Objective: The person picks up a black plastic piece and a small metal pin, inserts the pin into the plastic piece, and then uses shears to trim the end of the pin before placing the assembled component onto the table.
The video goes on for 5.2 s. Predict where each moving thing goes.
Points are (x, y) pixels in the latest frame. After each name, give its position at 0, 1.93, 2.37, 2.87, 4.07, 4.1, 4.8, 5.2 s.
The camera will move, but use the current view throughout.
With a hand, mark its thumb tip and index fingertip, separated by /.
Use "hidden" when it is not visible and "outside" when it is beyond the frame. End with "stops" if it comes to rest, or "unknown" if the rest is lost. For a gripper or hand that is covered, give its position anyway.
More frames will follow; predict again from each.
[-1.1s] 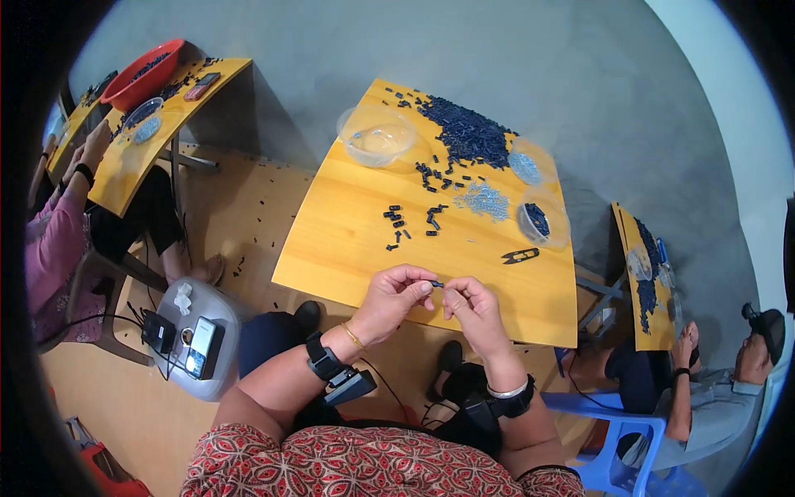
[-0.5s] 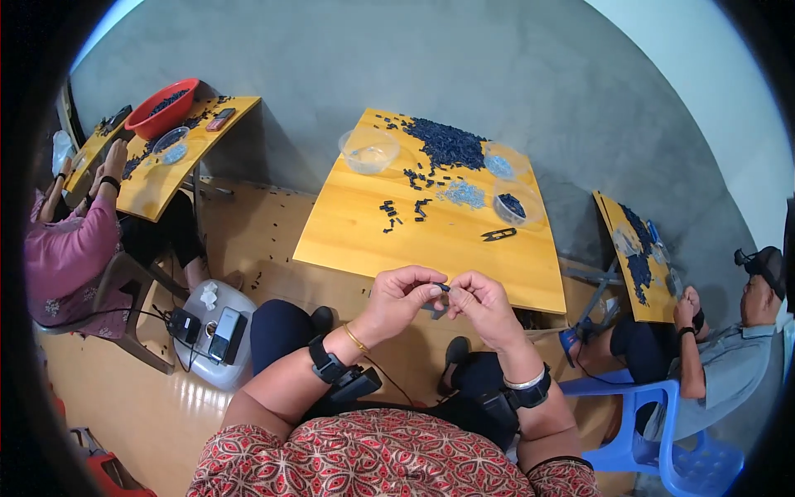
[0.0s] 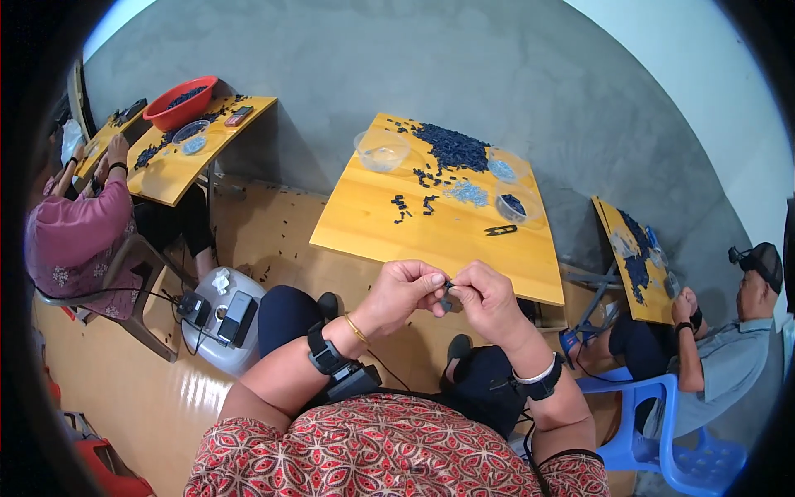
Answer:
black plastic piece with pin: (448, 286) (441, 258) hidden hidden (436, 237) (437, 237) (455, 256) (453, 254)
left hand: (435, 279)/(445, 282) (438, 263)/(440, 259) (432, 264)/(432, 265) (429, 264)/(428, 265) (432, 243)/(442, 244) (431, 244)/(442, 244) (442, 257)/(449, 258) (439, 260)/(446, 258)
right hand: (454, 287)/(457, 287) (452, 250)/(452, 251) (441, 238)/(437, 235) (436, 245)/(435, 250) (451, 256)/(455, 249) (450, 256)/(455, 248) (462, 259)/(459, 256) (462, 255)/(454, 252)

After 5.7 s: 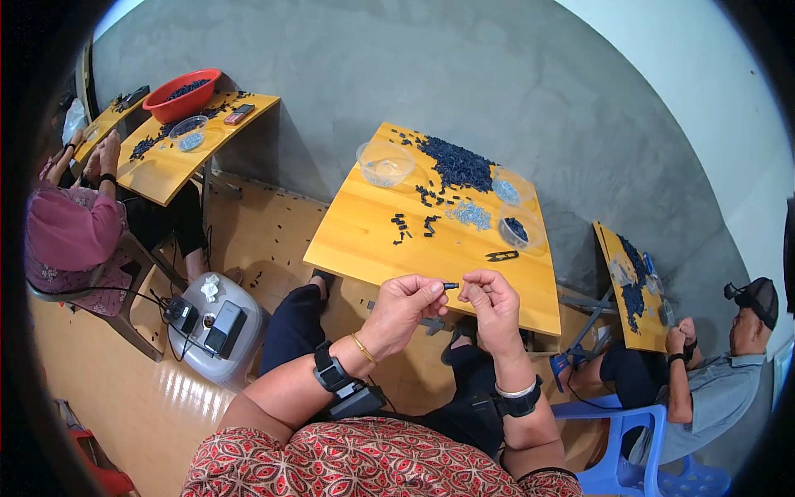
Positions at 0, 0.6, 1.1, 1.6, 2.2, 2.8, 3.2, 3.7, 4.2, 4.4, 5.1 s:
black thread shears: (502, 256) (502, 256) (502, 256) (509, 271) (478, 365) (463, 358) (456, 356) (460, 365) (466, 357) (468, 347) (472, 306)
black plastic piece with pin: (450, 286) (453, 293) (424, 277) (437, 272) (438, 311) (442, 318) (444, 324) (447, 326) (451, 325) (454, 315) (462, 276)
left hand: (435, 288)/(441, 293) (440, 291)/(449, 293) (417, 280)/(426, 278) (428, 276)/(443, 277) (421, 317)/(446, 316) (419, 326)/(441, 317) (428, 337)/(444, 325) (435, 340)/(449, 327) (442, 341)/(453, 332) (442, 327)/(451, 316) (449, 286)/(446, 287)
right hand: (467, 290)/(464, 281) (461, 291)/(460, 286) (506, 267)/(502, 252) (503, 285)/(507, 279) (470, 370)/(475, 344) (469, 365)/(461, 340) (471, 367)/(459, 343) (464, 367)/(464, 331) (474, 361)/(471, 331) (470, 349)/(475, 319) (471, 312)/(481, 276)

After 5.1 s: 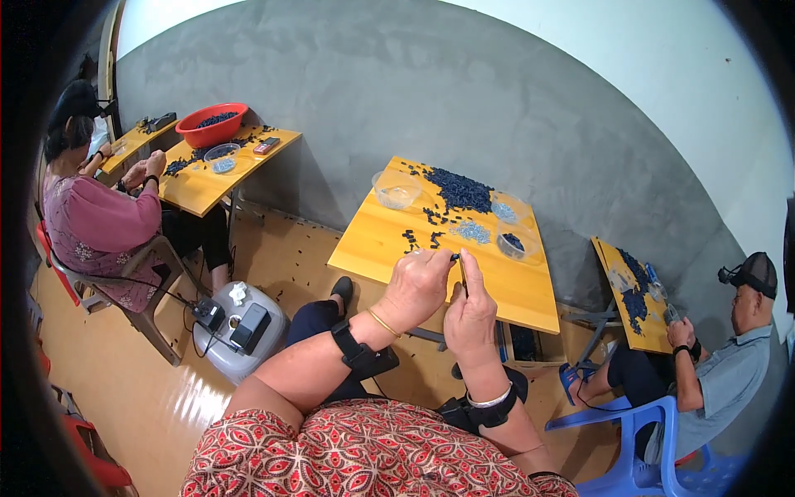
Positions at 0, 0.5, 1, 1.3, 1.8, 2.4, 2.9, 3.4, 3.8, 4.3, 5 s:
black thread shears: (462, 276) (465, 282) (488, 268) (479, 275) (479, 267) stops
black plastic piece with pin: (455, 257) (453, 267) (438, 266) (434, 267) (442, 275) (449, 283) (447, 278) (446, 272) (444, 268) (449, 263) (449, 262)
left hand: (445, 267)/(442, 266) (446, 277)/(451, 268) (430, 270)/(436, 277) (426, 271)/(433, 277) (434, 276)/(437, 275) (446, 287)/(448, 282) (443, 290)/(444, 287) (442, 286)/(443, 285) (445, 271)/(444, 273) (442, 259)/(445, 262) (440, 260)/(442, 265)
right hand: (463, 286)/(467, 253) (465, 297)/(464, 265) (483, 277)/(490, 264) (477, 280)/(480, 271) (447, 280)/(446, 276) (460, 281)/(458, 278) (454, 274)/(454, 266) (448, 278)/(450, 280) (456, 265)/(456, 261) (450, 267)/(452, 260) (463, 264)/(459, 262)

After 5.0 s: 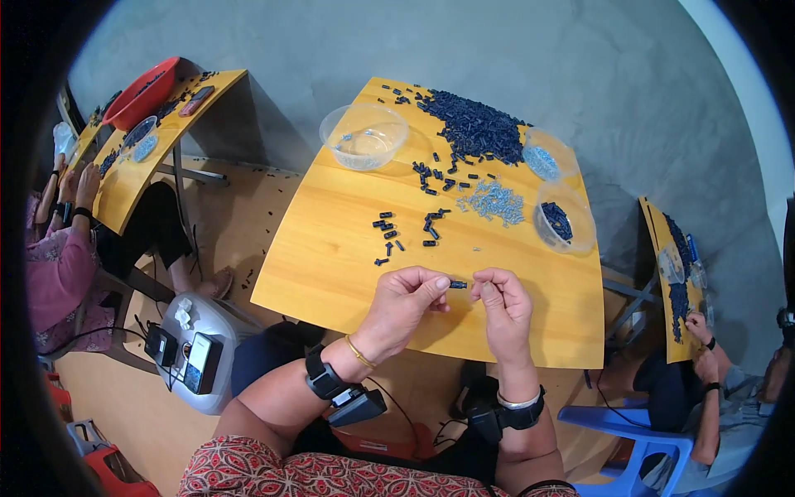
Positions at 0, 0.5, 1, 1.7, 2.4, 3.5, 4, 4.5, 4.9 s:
black plastic sleeve piece: (429, 244) (429, 244) (429, 244) (429, 244) hidden (436, 288) stops
left hand: (441, 283)/(445, 290) (456, 307)/(459, 311) (459, 341)/(461, 340) (446, 326)/(451, 331) (435, 293)/(440, 302) (426, 289)/(435, 290) stops
right hand: (482, 287)/(476, 282) (530, 277)/(532, 274) (463, 248)/(460, 241) (443, 228)/(440, 220) (439, 307)/(441, 300) (473, 268)/(471, 264) (461, 290)/(457, 278) (460, 291)/(456, 279) (454, 289)/(453, 283)

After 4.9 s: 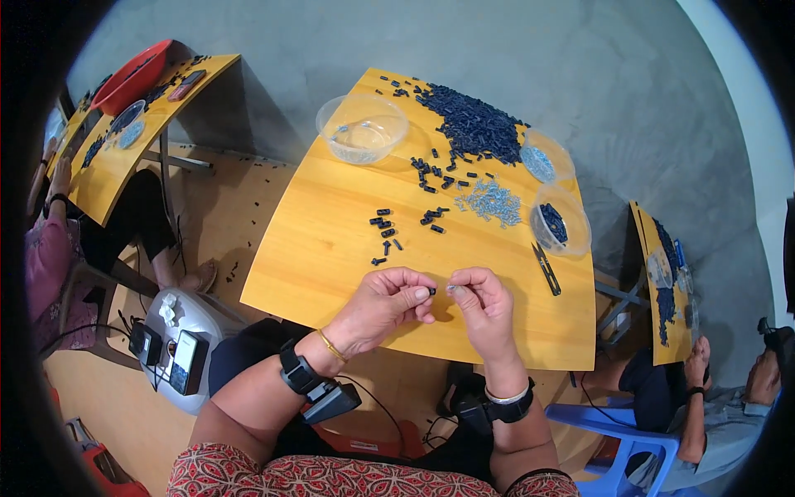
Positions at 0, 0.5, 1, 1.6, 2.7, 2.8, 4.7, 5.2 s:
right hand: (453, 291)/(452, 285) (446, 296)/(446, 291) (448, 297)/(444, 292) (444, 296)/(440, 287) (472, 245)/(467, 239) (474, 237)/(469, 233) (468, 278)/(458, 277) (468, 290)/(465, 280)

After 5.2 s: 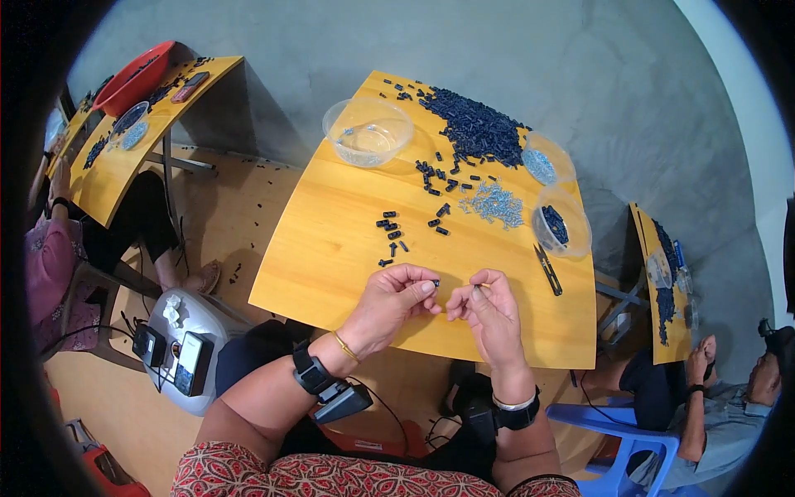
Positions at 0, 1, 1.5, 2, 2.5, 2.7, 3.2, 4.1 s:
black plastic sleeve piece: (436, 283) (438, 287) (438, 288) (438, 289) (439, 293) (439, 297) (440, 303) (437, 292)
small dark pin: (477, 286) (452, 292) (453, 289) (449, 292) (446, 296) (445, 301) (446, 307) (443, 297)
left hand: (427, 286)/(434, 282) (429, 289)/(436, 283) (431, 290)/(438, 285) (430, 290)/(436, 286) (431, 294)/(438, 290) (432, 298)/(437, 295) (432, 303)/(438, 302) (428, 292)/(436, 290)
right hand: (473, 291)/(470, 282) (461, 295)/(460, 287) (456, 296)/(459, 284) (451, 304)/(458, 296) (447, 308)/(455, 302) (445, 312)/(454, 306) (442, 317)/(453, 313) (442, 310)/(447, 303)

